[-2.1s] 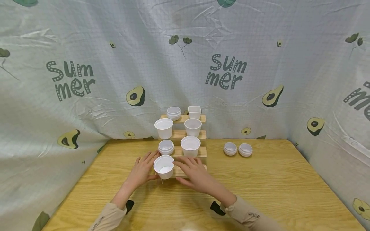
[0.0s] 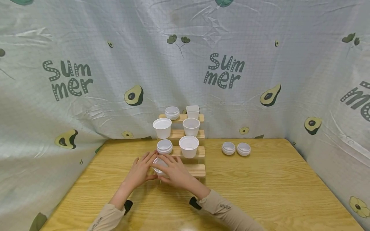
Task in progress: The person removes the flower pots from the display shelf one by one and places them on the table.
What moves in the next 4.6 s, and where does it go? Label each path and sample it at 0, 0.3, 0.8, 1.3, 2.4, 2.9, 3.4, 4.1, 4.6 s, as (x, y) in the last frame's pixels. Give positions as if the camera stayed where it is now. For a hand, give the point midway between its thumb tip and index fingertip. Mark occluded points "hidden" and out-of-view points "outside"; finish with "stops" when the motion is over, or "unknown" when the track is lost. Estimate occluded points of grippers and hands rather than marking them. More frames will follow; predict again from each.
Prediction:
white tapered plastic flower pot: (162, 166) (163, 166) (165, 167) (167, 169) (177, 172) (185, 173) (194, 173) (207, 171) (218, 169)
right hand: (152, 171) (152, 171) (155, 172) (157, 174) (167, 178) (174, 179) (183, 178) (196, 175) (207, 172)

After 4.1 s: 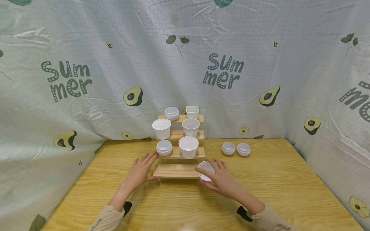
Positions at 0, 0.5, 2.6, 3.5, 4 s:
white tapered plastic flower pot: (206, 171) (217, 169) (252, 154) (260, 146) (260, 146)
right hand: (196, 175) (207, 172) (243, 155) (251, 145) (252, 143)

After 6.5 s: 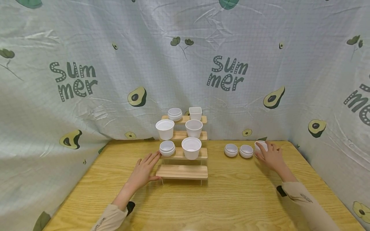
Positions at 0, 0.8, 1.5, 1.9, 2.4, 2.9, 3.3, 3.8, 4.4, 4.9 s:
right hand: (254, 149) (244, 154) (234, 158) (231, 158) (223, 161) (214, 162) (206, 160) (198, 156) (187, 148) (183, 146)

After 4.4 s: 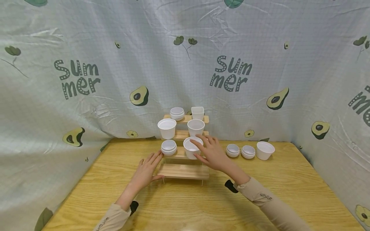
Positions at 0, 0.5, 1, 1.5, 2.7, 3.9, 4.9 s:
white tapered plastic flower pot: (193, 148) (193, 148) (193, 148) (193, 149) (197, 152) (207, 158) (221, 163)
right hand: (189, 147) (185, 146) (183, 146) (183, 147) (187, 152) (196, 158) (210, 163)

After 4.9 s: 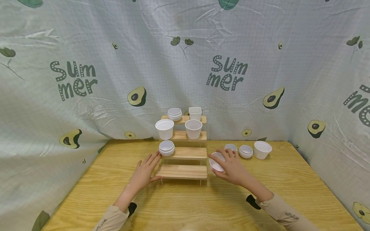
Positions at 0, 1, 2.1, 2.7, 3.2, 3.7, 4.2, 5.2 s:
white tapered plastic flower pot: (218, 162) (226, 163) (231, 161) stops
right hand: (207, 162) (215, 163) (221, 159) stops

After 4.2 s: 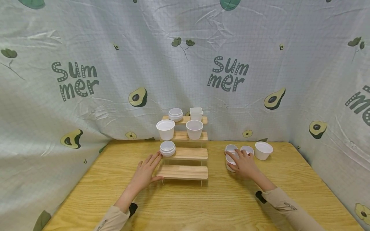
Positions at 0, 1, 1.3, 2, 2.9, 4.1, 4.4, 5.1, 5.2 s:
right hand: (225, 158) (223, 159) (219, 160) (203, 157) (176, 151) (159, 151) (159, 152) (164, 154) (165, 153)

